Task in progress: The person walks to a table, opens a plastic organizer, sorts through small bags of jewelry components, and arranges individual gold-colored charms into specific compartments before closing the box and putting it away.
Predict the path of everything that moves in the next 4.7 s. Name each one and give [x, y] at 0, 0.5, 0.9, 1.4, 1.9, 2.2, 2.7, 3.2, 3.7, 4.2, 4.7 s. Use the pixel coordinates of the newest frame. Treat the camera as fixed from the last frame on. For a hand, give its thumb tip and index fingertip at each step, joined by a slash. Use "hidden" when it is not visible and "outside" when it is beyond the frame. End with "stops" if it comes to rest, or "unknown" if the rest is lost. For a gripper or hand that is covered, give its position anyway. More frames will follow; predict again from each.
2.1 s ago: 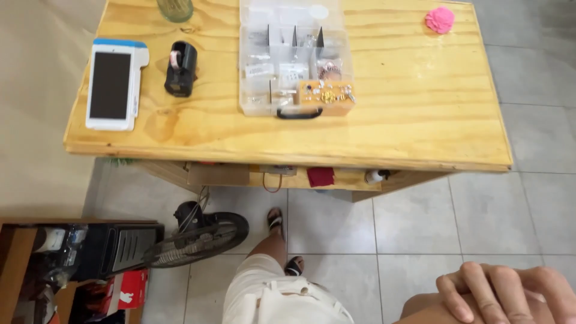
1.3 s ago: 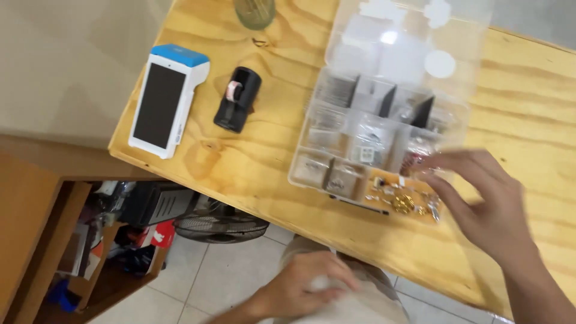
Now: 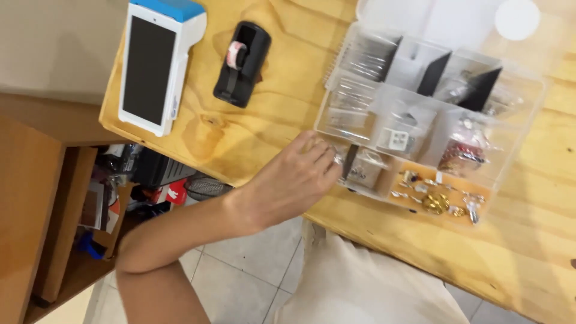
small bag of thin hoop earrings: hidden hidden hidden hidden hidden hidden hidden outside [569, 189] outside hidden
bunch of small labeled earring bags: hidden hidden hidden hidden outside outside outside outside [572, 172] outside outside
left hand: [326, 170]/[324, 169] [321, 154]/[332, 153] [328, 150]/[346, 138] [300, 151]/[317, 153] outside outside outside outside outside outside outside

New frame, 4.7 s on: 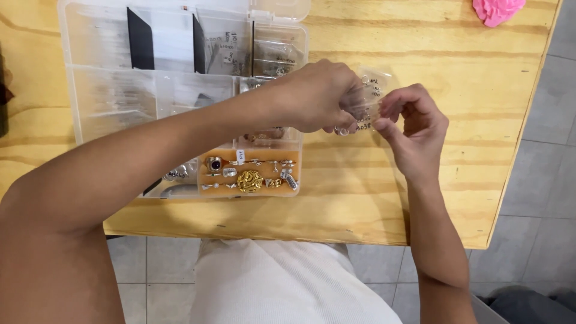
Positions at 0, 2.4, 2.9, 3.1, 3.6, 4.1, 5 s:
bunch of small labeled earring bags: [356, 119] [361, 137] stops
small bag of thick silver hoops: hidden [157, 178] hidden hidden hidden hidden [397, 193]
left hand: [354, 128]/[352, 124] [98, 192]/[101, 181] [162, 160]/[171, 168] [186, 195]/[188, 169] [185, 167]/[197, 141] [195, 186]/[193, 160] [421, 198]/[433, 210]

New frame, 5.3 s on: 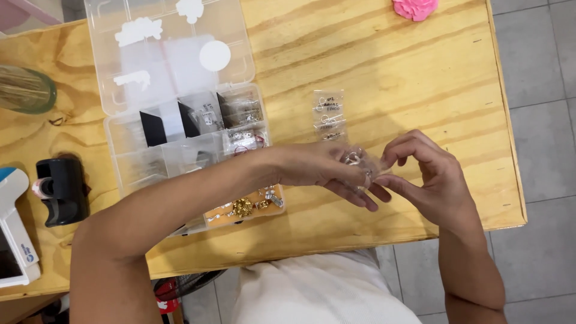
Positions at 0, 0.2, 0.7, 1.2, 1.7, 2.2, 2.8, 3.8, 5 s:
small bag of thick silver hoops: [362, 168] [359, 161] [373, 166] [430, 127] [393, 142] stops
small bag of silver hoops: hidden hidden hidden hidden hidden [369, 203] [392, 202] [393, 155] [393, 155]
small bag of large silver hoops: [355, 162] [348, 158] [345, 155] [327, 210] [334, 229] [342, 201] [334, 200] [347, 208] [365, 205]
left hand: [370, 182]/[385, 188] [372, 178]/[376, 176] [368, 170]/[372, 160] [340, 218]/[354, 212] [331, 228]/[353, 219] [358, 201]/[366, 196] [355, 196]/[364, 196] [343, 212]/[367, 200] [349, 199]/[347, 191]
right hand: [374, 181]/[381, 160] [377, 176]/[384, 155] [387, 171]/[391, 162] [434, 118]/[434, 113] [400, 135]/[402, 120] [394, 162]/[395, 150] [398, 201]/[400, 196] [410, 148]/[425, 136] [379, 209]/[386, 210]

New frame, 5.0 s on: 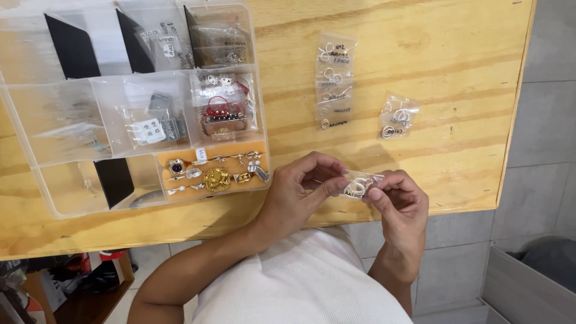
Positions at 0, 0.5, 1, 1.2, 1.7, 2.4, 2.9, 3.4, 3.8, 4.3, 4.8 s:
small bag of thick silver hoops: [400, 112] [400, 112] [400, 112] [400, 112] [397, 131] [356, 122] [356, 128] [354, 153] [358, 152] [124, 185] [148, 183]
small bag of silver hoops: [392, 130] [392, 130] [394, 131] [395, 132] [397, 133] [356, 122] [356, 128] [354, 153] [273, 164] [126, 184] hidden
small bag of large silver hoops: [360, 185] [401, 156] [395, 139] [395, 139] [397, 133] [356, 121] [356, 128] [354, 153] [272, 165] [119, 187] hidden
left hand: [348, 182]/[345, 170] [348, 183]/[345, 167] [347, 181]/[348, 171] [348, 179]/[350, 170] [346, 177]/[348, 170] [337, 129]/[339, 120] [333, 131]/[343, 115] [328, 175]/[329, 127] [320, 214]/[328, 164] [146, 290]/[145, 293] [96, 294]/[86, 300]
right hand: [371, 190]/[378, 191] [400, 158]/[410, 161] [425, 132]/[440, 136] [418, 120]/[435, 95] [396, 145]/[399, 111] [364, 136]/[371, 107] [366, 143]/[377, 108] [347, 162]/[360, 143] [348, 157]/[352, 139] [130, 188]/[99, 182] [139, 189]/[134, 174]

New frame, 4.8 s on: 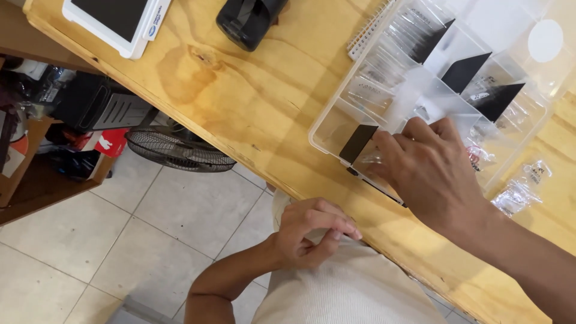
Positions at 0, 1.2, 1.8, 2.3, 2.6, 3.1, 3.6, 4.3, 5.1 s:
small bag of thin hoop earrings marked No. 2: [536, 171] [506, 209] [503, 246] [501, 250] [543, 232] hidden hidden hidden hidden
small bag of thin hoop earrings: [522, 189] [509, 209] [505, 247] [502, 251] [547, 234] hidden hidden hidden hidden
bunch of small labeled earring bags: [508, 202] [508, 209] [499, 245] [496, 249] [541, 231] [435, 179] [340, 132] stops
left hand: [343, 227]/[349, 230] [475, 278]/[495, 268] [534, 257]/[541, 217] [540, 277]/[553, 235] outside [294, 202]/[286, 181] [299, 190]/[294, 179] [304, 191]/[303, 184] [304, 193]/[303, 187]
right hand: [366, 161]/[389, 152] [512, 216]/[528, 200] [489, 246]/[524, 238] [496, 248]/[516, 248] [523, 232]/[561, 226] [354, 141]/[342, 127] [364, 116]/[368, 93] [420, 59]/[388, 37] [429, 81]/[408, 85]

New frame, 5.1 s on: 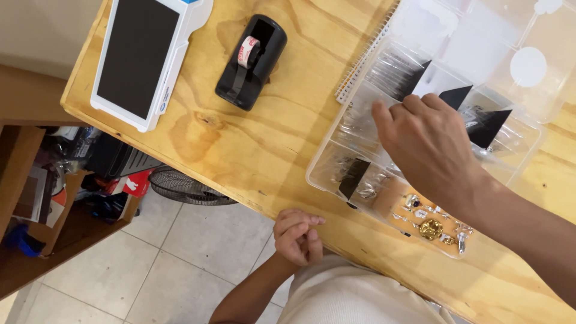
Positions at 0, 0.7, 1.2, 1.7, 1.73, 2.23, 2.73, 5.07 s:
clear plastic organizer box: [441, 117] [441, 117] [441, 117] [441, 117] [441, 117] [462, 121] [485, 148] [475, 155]
pink pen: hidden hidden hidden hidden hidden hidden [463, 62] [332, 24]
white spiral notebook: hidden hidden hidden hidden hidden hidden [425, 72] [319, 73]
left hand: [309, 231]/[306, 227] [307, 228]/[301, 227] [310, 225]/[304, 224] [381, 189]/[385, 159] [388, 184]/[392, 154] [378, 132]/[371, 95] [385, 154]/[374, 121] [306, 62]/[300, 28]
right hand: [412, 116]/[392, 122] [348, 161]/[353, 114] [372, 141]/[366, 107] [551, 285]/[548, 273] outside outside outside [561, 214]/[553, 211]

